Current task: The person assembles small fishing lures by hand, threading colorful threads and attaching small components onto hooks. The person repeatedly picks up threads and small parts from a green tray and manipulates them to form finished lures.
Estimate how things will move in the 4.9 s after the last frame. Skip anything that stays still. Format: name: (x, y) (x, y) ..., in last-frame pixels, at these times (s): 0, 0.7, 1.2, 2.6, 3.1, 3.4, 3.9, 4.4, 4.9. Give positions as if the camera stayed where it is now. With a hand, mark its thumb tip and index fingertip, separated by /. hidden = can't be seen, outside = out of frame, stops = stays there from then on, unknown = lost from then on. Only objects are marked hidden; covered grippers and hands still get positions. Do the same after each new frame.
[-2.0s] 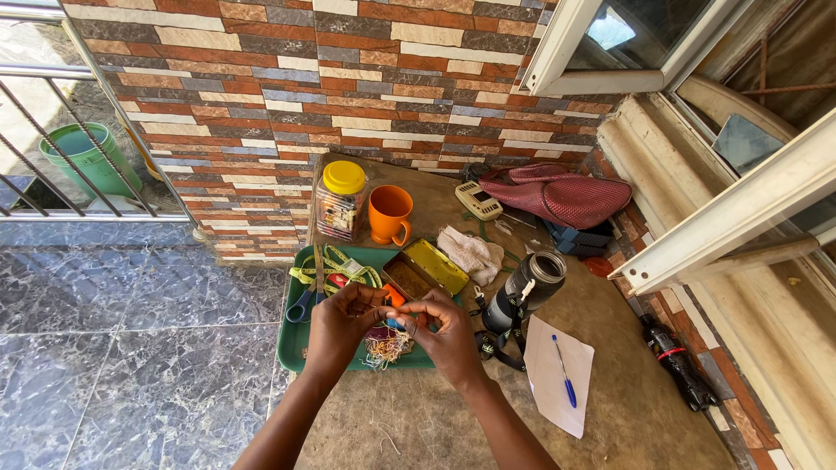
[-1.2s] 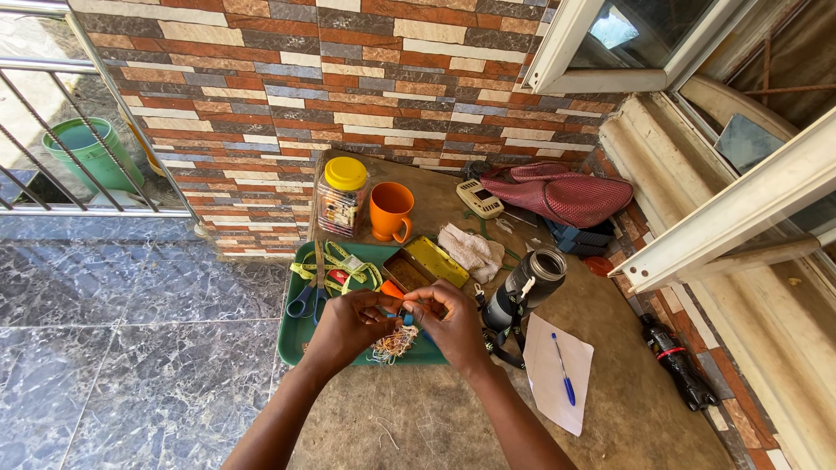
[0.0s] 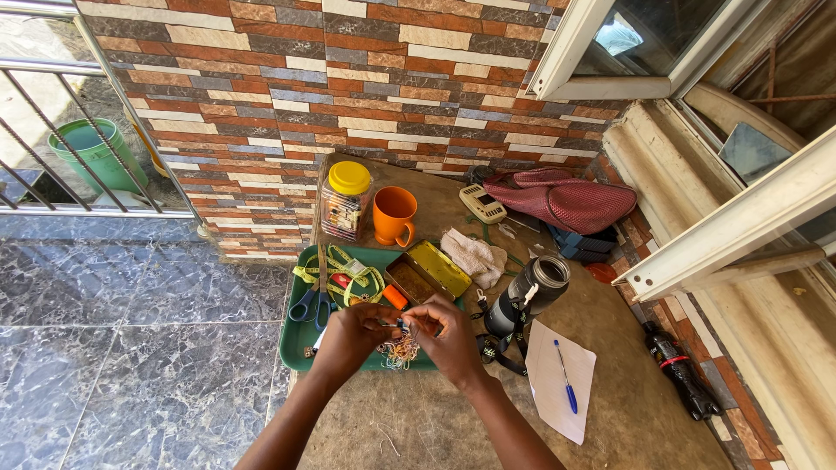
small metal bobbin with dark thread: (400, 322) (397, 311) (374, 318) (380, 310) (401, 325) (396, 311) (386, 306) (372, 325) (397, 336)
left hand: (396, 333)/(394, 314) (396, 317)/(393, 306) (374, 326)/(372, 307) (378, 318)/(379, 302) (396, 337)/(397, 321) (390, 319)/(395, 310) (384, 315)/(387, 304) (372, 335)/(369, 315) (386, 354)/(385, 336)
right hand: (404, 322)/(406, 320) (402, 336)/(399, 330) (392, 348)/(388, 343) (393, 328)/(392, 322) (408, 316)/(406, 316) (407, 324)/(401, 322) (402, 338)/(394, 340) (404, 343)/(392, 333) (406, 321)/(399, 316)

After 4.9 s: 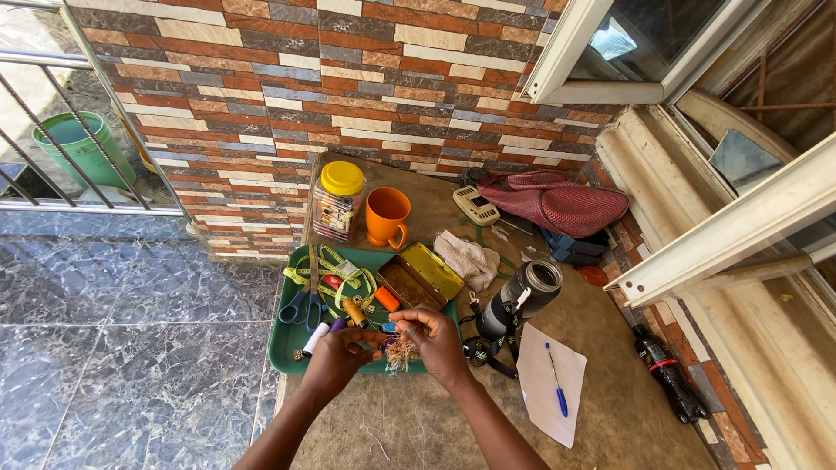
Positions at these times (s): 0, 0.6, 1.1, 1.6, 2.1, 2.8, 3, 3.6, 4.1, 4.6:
tangled bundle of multicolored threads: (400, 351) (400, 356) (400, 364) (402, 371) (381, 371) (395, 359) (393, 372) (387, 360) (389, 347) (377, 364)
small metal bobbin with dark thread: (389, 338) (391, 317) (380, 340) (388, 343) (367, 339) (386, 344) (388, 338) (376, 341) (385, 333) (375, 326)
left hand: (378, 356)/(378, 339) (386, 325)/(385, 313) (376, 352)/(375, 336) (384, 352)/(386, 339) (367, 348)/(360, 334) (384, 352)/(385, 338) (382, 345)/(385, 336) (375, 351)/(370, 333) (379, 342)/(381, 326) (369, 333)/(369, 322)
right hand: (399, 324)/(391, 319) (393, 335)/(387, 333) (385, 345)/(386, 344) (387, 348)/(391, 349) (378, 361)/(380, 361) (394, 340)/(395, 340) (387, 354)/(387, 354) (381, 348)/(387, 350) (392, 326)/(389, 327) (374, 349)/(374, 348)

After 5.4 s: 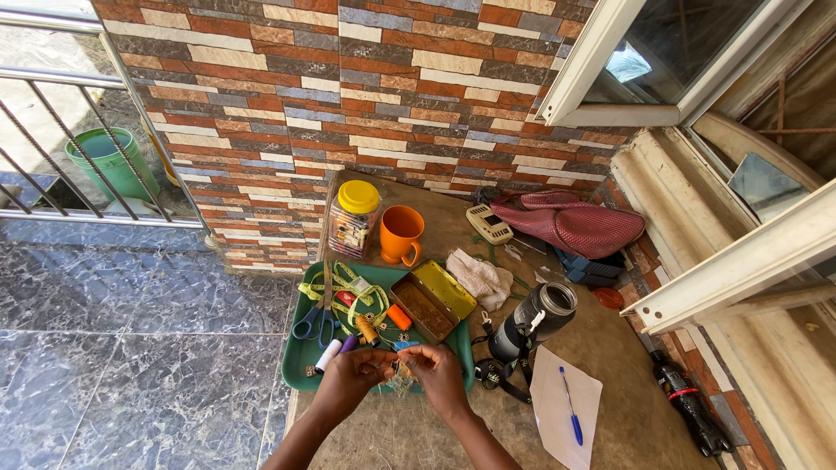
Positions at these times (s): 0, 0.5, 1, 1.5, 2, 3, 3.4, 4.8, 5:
tangled bundle of multicolored threads: (402, 377) (407, 366) (431, 374) stops
small metal bobbin with dark thread: (395, 364) (363, 322) (254, 268) (359, 303) (372, 319) (387, 329) (378, 335) (372, 354) (378, 349)
left hand: (390, 372)/(392, 357) (354, 321)/(370, 322) (252, 277)/(254, 268) (356, 303)/(368, 299) (370, 325)/(370, 310) (384, 338)/(382, 322) (374, 343)/(372, 327) (381, 361)/(371, 345) (382, 356)/(375, 346)
right hand: (402, 356)/(401, 358) (412, 374)/(408, 348) (455, 383)/(449, 364) (384, 344)/(388, 312) (387, 356)/(384, 343) (384, 359)/(381, 360) (388, 350)/(387, 346) (419, 349)/(410, 356) (432, 341)/(422, 348)

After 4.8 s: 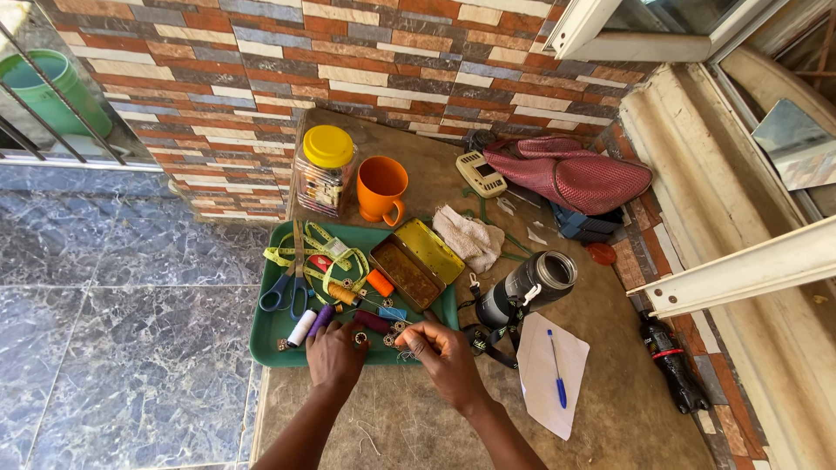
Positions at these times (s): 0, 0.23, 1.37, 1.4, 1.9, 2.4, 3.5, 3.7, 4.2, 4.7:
small metal bobbin with dark thread: (361, 338) (368, 333) (375, 340) (375, 340) (368, 323) (371, 338) (370, 314) (384, 327) (377, 286) (381, 305)
left hand: (370, 345)/(360, 329) (372, 340)/(364, 330) (372, 348)/(376, 332) (372, 348)/(376, 332) (364, 335)/(363, 318) (366, 347)/(368, 332) (366, 323)/(365, 306) (378, 335)/(377, 317) (372, 299)/(368, 282) (374, 316)/(375, 297)
right hand: (407, 335)/(398, 343) (420, 327)/(411, 335) (389, 330)/(386, 334) (389, 331)/(386, 335) (367, 359)/(367, 362) (382, 336)/(383, 335) (374, 329)/(376, 325) (394, 306)/(398, 307) (378, 325)/(383, 323) (390, 307)/(392, 307)

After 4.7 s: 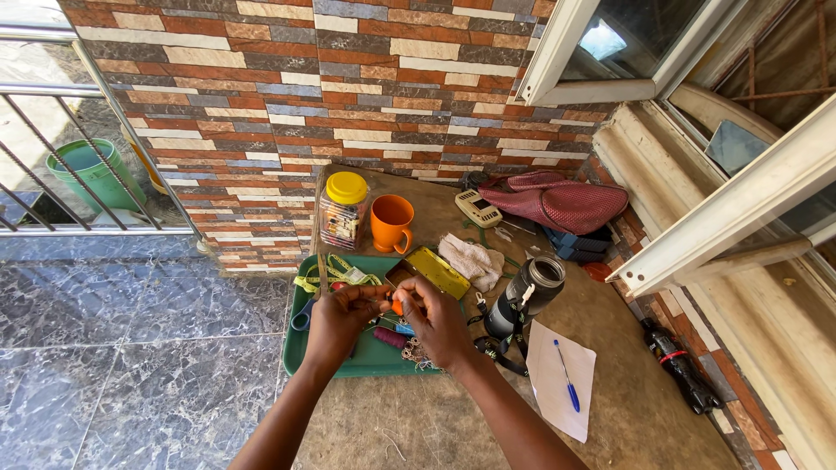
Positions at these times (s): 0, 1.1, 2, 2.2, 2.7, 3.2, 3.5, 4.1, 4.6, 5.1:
small metal bobbin with dark thread: (389, 296) (387, 284) (378, 273) (382, 279) (396, 294) (380, 276) (385, 293) (387, 275) (393, 287) (396, 272)
left hand: (384, 306)/(383, 290) (384, 294)/(382, 276) (380, 281)/(374, 266) (377, 287)/(373, 271) (392, 304)/(392, 285) (375, 287)/(373, 271) (380, 301)/(379, 285) (385, 284)/(383, 269) (388, 295)/(389, 281) (392, 280)/(391, 265)
right hand: (398, 293)/(400, 295) (396, 298)/(393, 291) (385, 308)/(387, 304) (385, 301)/(388, 300) (404, 277)/(412, 278) (380, 309)/(386, 306) (390, 297)/(393, 296) (389, 306)/(393, 303) (399, 282)/(401, 280) (401, 283)/(402, 283)

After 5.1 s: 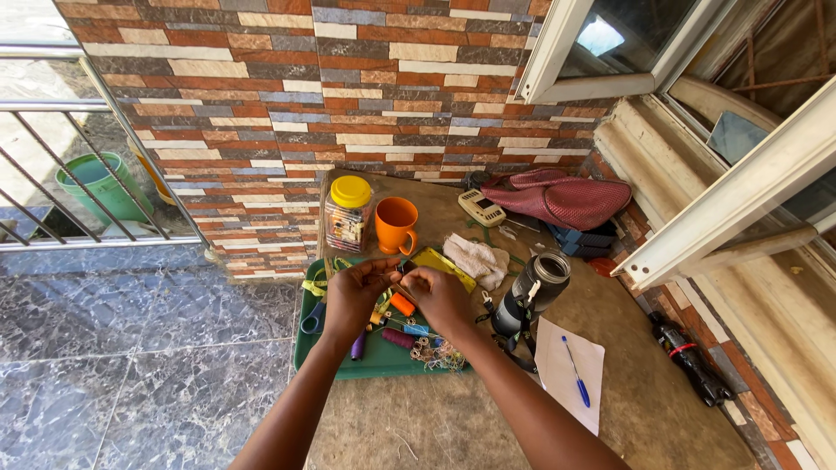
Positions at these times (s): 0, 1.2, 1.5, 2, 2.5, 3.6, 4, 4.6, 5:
small metal bobbin with dark thread: (400, 268) (392, 270) (387, 260) (380, 279) (399, 296) (375, 298) (390, 309) (379, 296) (386, 303)
left hand: (396, 276)/(394, 261) (389, 280)/(389, 268) (386, 268)/(381, 260) (378, 284)/(376, 274) (397, 305)/(397, 293) (373, 309)/(371, 294) (387, 319)/(389, 304) (375, 304)/(373, 292) (382, 314)/(380, 300)
right hand: (405, 278)/(406, 279) (398, 267)/(401, 266) (386, 286)/(386, 282) (384, 284)/(385, 281) (396, 281)/(397, 278) (384, 314)/(388, 311) (398, 303)/(403, 301) (379, 331)/(380, 322) (385, 311)/(389, 307)

